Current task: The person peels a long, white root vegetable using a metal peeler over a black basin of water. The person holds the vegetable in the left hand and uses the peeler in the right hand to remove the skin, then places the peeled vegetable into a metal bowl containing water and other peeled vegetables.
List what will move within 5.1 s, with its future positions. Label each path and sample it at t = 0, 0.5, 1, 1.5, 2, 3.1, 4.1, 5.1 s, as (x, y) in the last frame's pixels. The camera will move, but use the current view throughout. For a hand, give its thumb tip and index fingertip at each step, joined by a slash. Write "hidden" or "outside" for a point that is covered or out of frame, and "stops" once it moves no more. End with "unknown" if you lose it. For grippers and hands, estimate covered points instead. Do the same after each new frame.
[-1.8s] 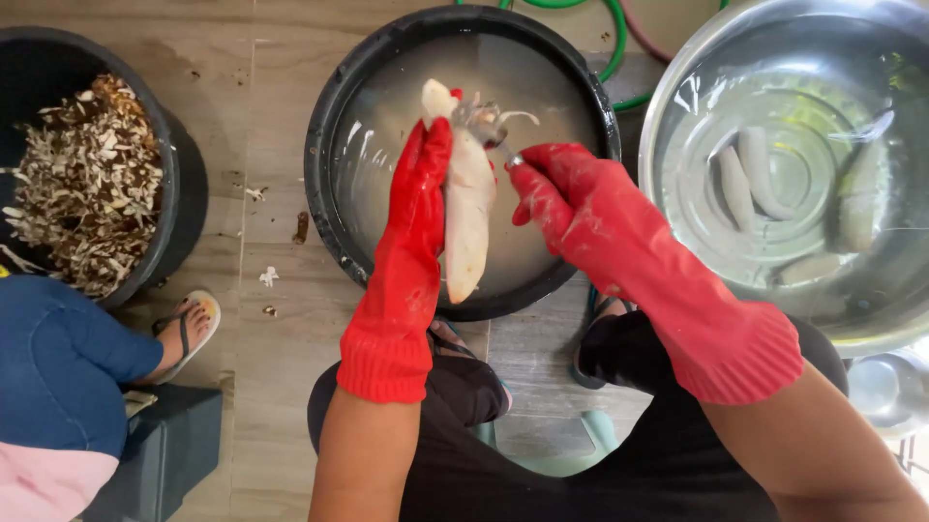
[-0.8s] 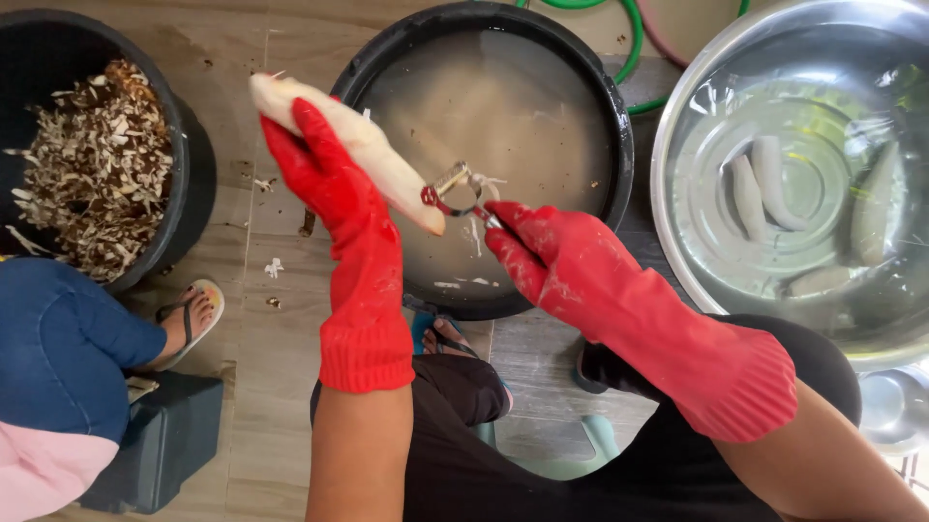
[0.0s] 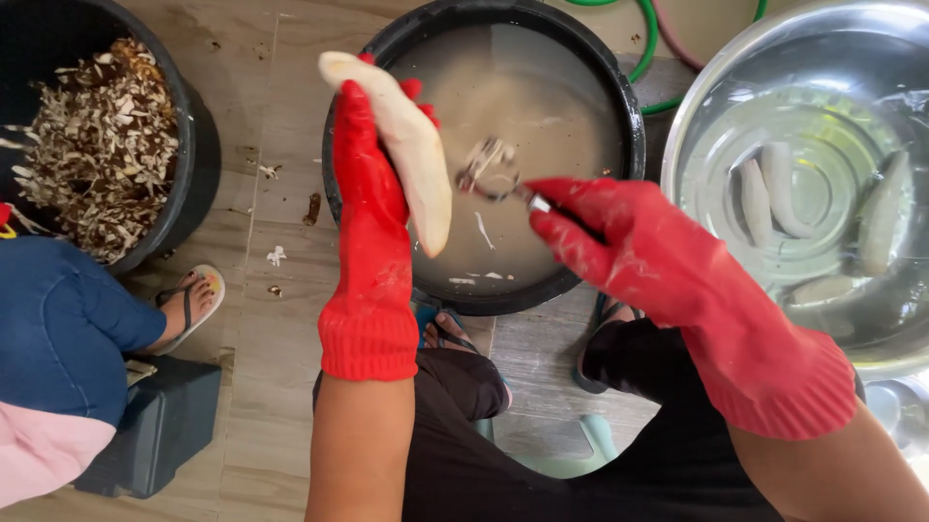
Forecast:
long white root vegetable: (406, 142) (486, 170) (450, 155) (482, 179) (479, 179) (448, 156) (381, 134) (332, 144)
metal Y-shaped peeler: (498, 180) (518, 148) (503, 182) (525, 159) (545, 117) (499, 169) (478, 206) (454, 231)
left hand: (345, 95)/(364, 69) (468, 106)/(465, 73) (424, 97)/(433, 71) (477, 122)/(475, 86) (482, 123)/(480, 81) (408, 93)/(426, 67) (308, 85)/(334, 61) (283, 152)/(234, 123)
right hand: (540, 223)/(525, 192) (552, 199)/(548, 166) (542, 212)/(533, 203) (561, 193)/(553, 171) (574, 173)/(564, 138) (529, 215)/(517, 194) (514, 241)/(508, 222) (487, 265)/(478, 244)

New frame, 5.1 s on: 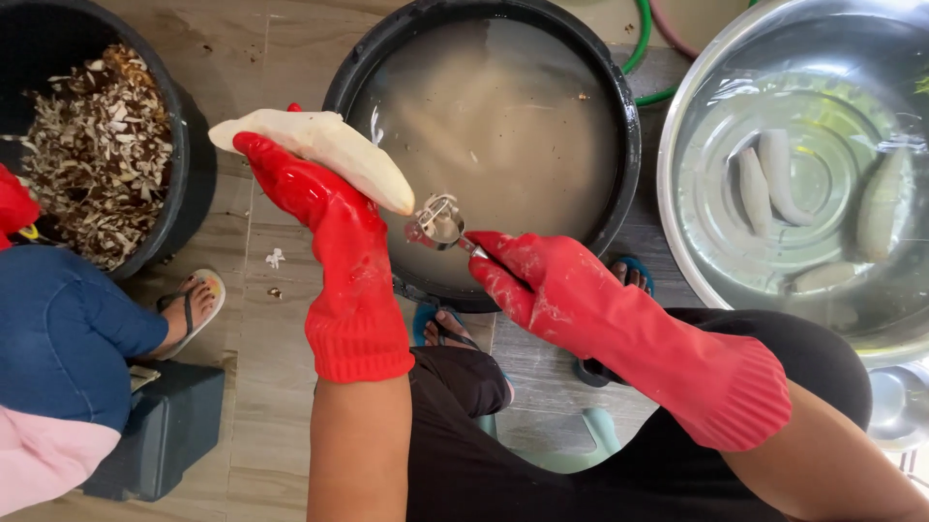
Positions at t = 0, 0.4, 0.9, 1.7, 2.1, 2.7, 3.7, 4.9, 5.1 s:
long white root vegetable: (322, 145) (384, 135) (375, 146) (382, 149) (417, 153) (380, 152) (447, 161) (428, 184) (433, 173)
metal Y-shaped peeler: (446, 229) (451, 185) (452, 193) (467, 176) (483, 185) (462, 216) (487, 151) (539, 215) (533, 201)
left hand: (274, 154)/(222, 126) (305, 107)/(345, 79) (311, 98)/(333, 95) (310, 98)/(352, 71) (348, 89)/(408, 74) (309, 89)/(370, 85) (387, 87)/(420, 104) (406, 124)/(437, 133) (397, 116)/(442, 125)
right hand: (480, 263)/(471, 242) (482, 241)/(473, 203) (483, 239)/(474, 209) (499, 216)/(494, 201) (515, 224)/(509, 200) (500, 249)/(489, 231) (521, 201)/(513, 173) (550, 210)/(549, 223) (544, 209)/(545, 226)

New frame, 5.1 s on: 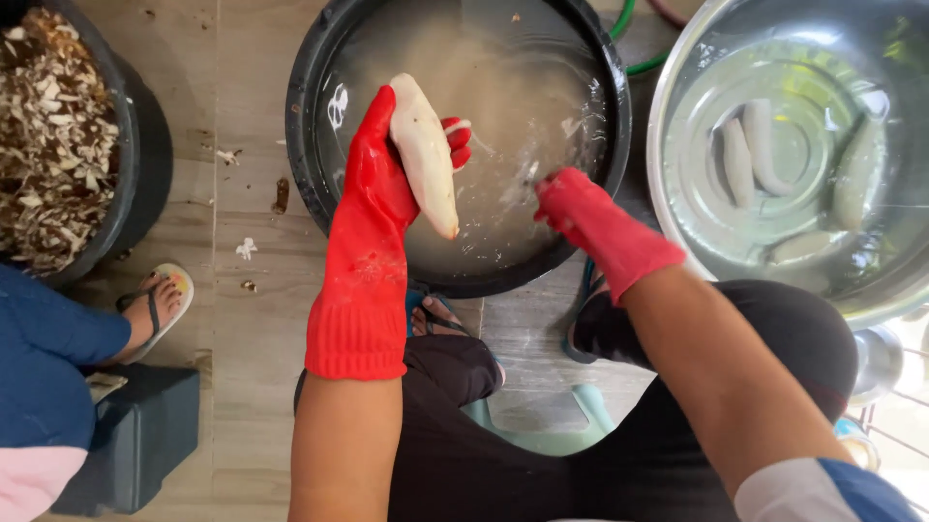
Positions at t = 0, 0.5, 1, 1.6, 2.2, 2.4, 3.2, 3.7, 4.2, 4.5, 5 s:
long white root vegetable: (425, 154) (441, 130) (413, 100) (388, 115) (362, 119) (372, 109) (352, 121) (405, 125) (440, 167) (454, 176) (476, 191)
metal Y-shaped peeler: (525, 180) (493, 92) (479, 100) (469, 134) (457, 130) (447, 157) (459, 140) (515, 147) (588, 117) (585, 115) (581, 107)
left hand: (385, 91)/(432, 100) (400, 91)/(444, 86) (377, 73)/(394, 62) (328, 63)/(374, 52) (281, 69)/(340, 59) (299, 63)/(346, 61) (281, 54)/(345, 30) (368, 84)/(397, 86) (458, 177)/(432, 163) (481, 227)/(455, 205) (496, 188)/(467, 180)
right hand: (537, 188)/(537, 206) (545, 143)/(522, 100) (526, 169)/(507, 124) (518, 194)/(499, 147) (506, 192)/(487, 141) (501, 214)/(481, 159) (517, 194)/(488, 144) (570, 194)/(550, 154) (645, 175)/(625, 122) (639, 173)/(621, 124) (636, 162)/(619, 116)

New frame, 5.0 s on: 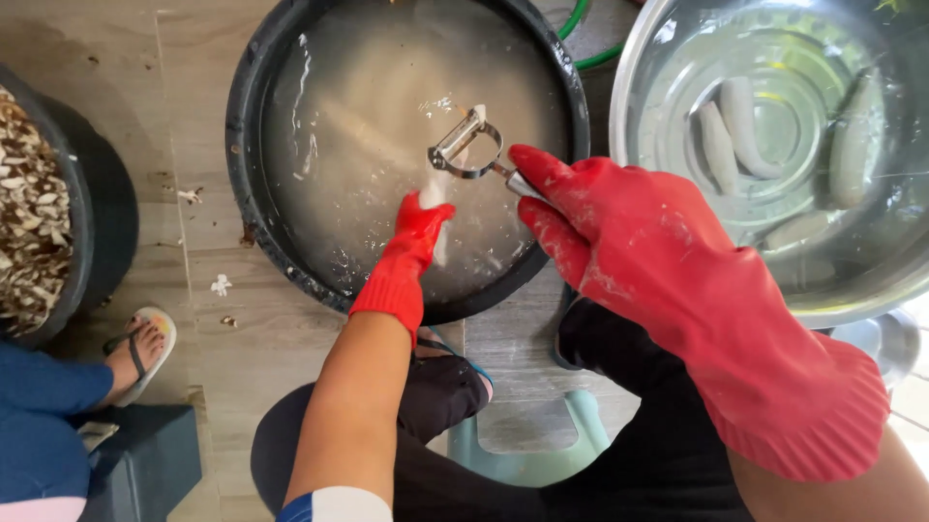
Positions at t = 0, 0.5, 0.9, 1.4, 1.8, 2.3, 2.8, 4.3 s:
long white root vegetable: (434, 210) (391, 152) (354, 171) (318, 145) (303, 136) (309, 133) (320, 125) (204, 135)
metal Y-shaped peeler: (476, 151) (458, 102) (420, 130) (367, 174) (353, 198) (373, 163) (367, 148) (347, 237)
left hand: (452, 206)/(425, 198) (411, 171)/(406, 144) (413, 223)/(327, 132) (391, 194)/(279, 113) (386, 199)/(268, 107) (385, 209)/(259, 106) (384, 204)/(272, 98) (222, 161)/(178, 111)
right hand: (543, 207)/(523, 154) (517, 166)/(508, 127) (458, 209)/(460, 173) (425, 237)/(426, 197) (414, 252)/(415, 215) (423, 223)/(417, 178) (418, 222)/(407, 166) (415, 274)/(392, 222)

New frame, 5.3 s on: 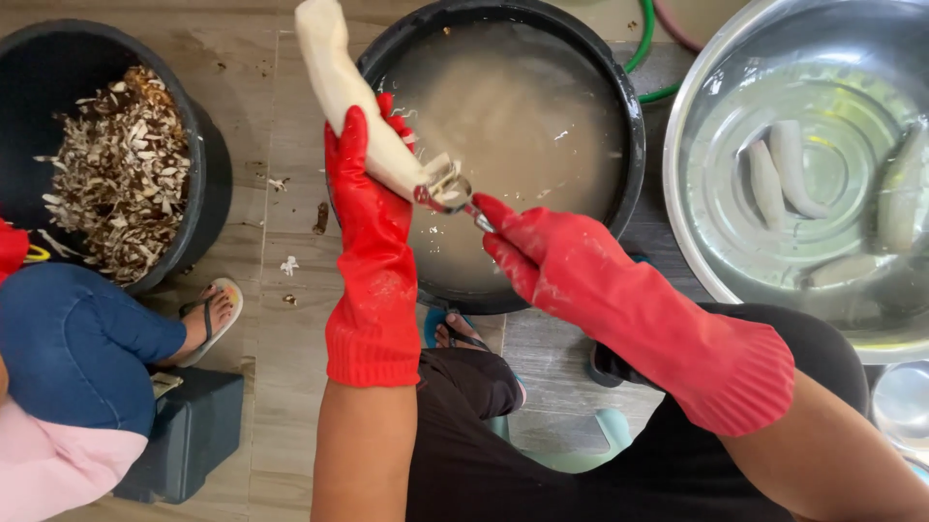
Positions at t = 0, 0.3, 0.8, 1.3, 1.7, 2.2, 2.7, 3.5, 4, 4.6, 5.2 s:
long white root vegetable: (357, 109) (364, 119) (447, 130) (450, 121) (452, 126) (464, 143) (448, 134) (458, 138) (428, 128) (442, 132) (431, 131)
metal Y-shaped peeler: (453, 196) (483, 149) (478, 137) (488, 127) (503, 100) (516, 91) (484, 163) (496, 135) (469, 169) (477, 151) (480, 140)
left hand: (354, 117)/(361, 94) (312, 118)/(377, 102) (386, 129)/(438, 114) (413, 127)/(458, 111) (423, 131)/(462, 115) (442, 137)/(473, 117) (464, 143)/(485, 117) (419, 122)/(451, 122) (416, 109)/(420, 95) (414, 115)/(454, 129) (408, 114)/(395, 96)
right hand: (498, 237)/(486, 200) (519, 203)/(511, 168) (511, 196)/(506, 161) (511, 190)/(509, 158) (526, 171)/(522, 137) (540, 160)/(536, 124) (522, 206)/(518, 175) (515, 194)/(514, 166) (505, 222)/(501, 193) (517, 199)/(512, 175) (501, 203)/(500, 178)

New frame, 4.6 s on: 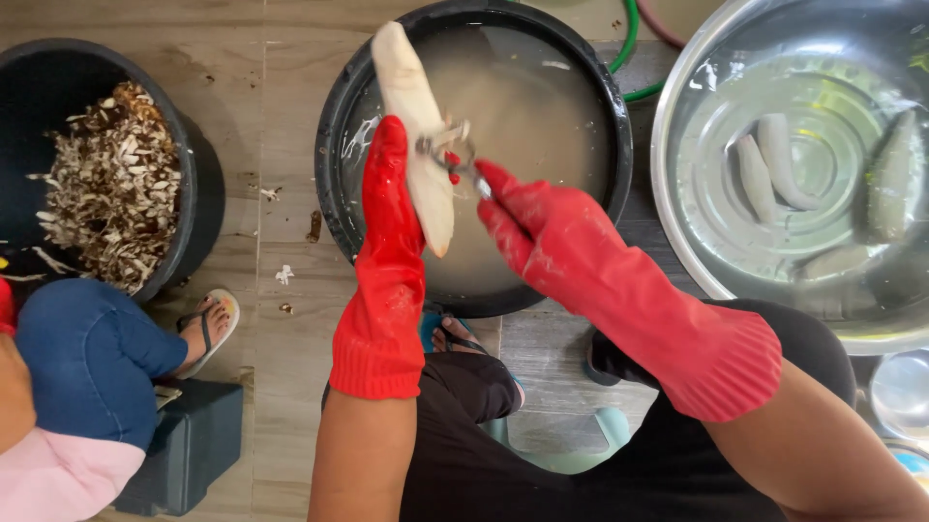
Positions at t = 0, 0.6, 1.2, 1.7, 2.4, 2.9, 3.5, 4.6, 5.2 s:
long white root vegetable: (420, 138) (411, 137) (356, 138) (308, 152) (312, 157) (311, 177) (322, 177) stops
metal Y-shaped peeler: (456, 155) (458, 144) (438, 193) (431, 193) (430, 239) (435, 232) (433, 213) (452, 222) (439, 201)
left hand: (390, 123)/(433, 134) (386, 122)/(375, 104) (349, 115)/(342, 107) (311, 141)/(295, 134) (277, 164)/(318, 123) (316, 196)/(313, 159) (316, 177)/(313, 161) (318, 158)/(330, 147) (343, 149)/(354, 159)
right hand: (497, 201)/(492, 177) (481, 206)/(480, 181) (480, 236)/(475, 203) (469, 241)/(464, 212) (465, 262)/(465, 249) (480, 266)/(473, 240) (483, 254)/(468, 214) (496, 255)/(482, 223) (485, 247)/(477, 206)

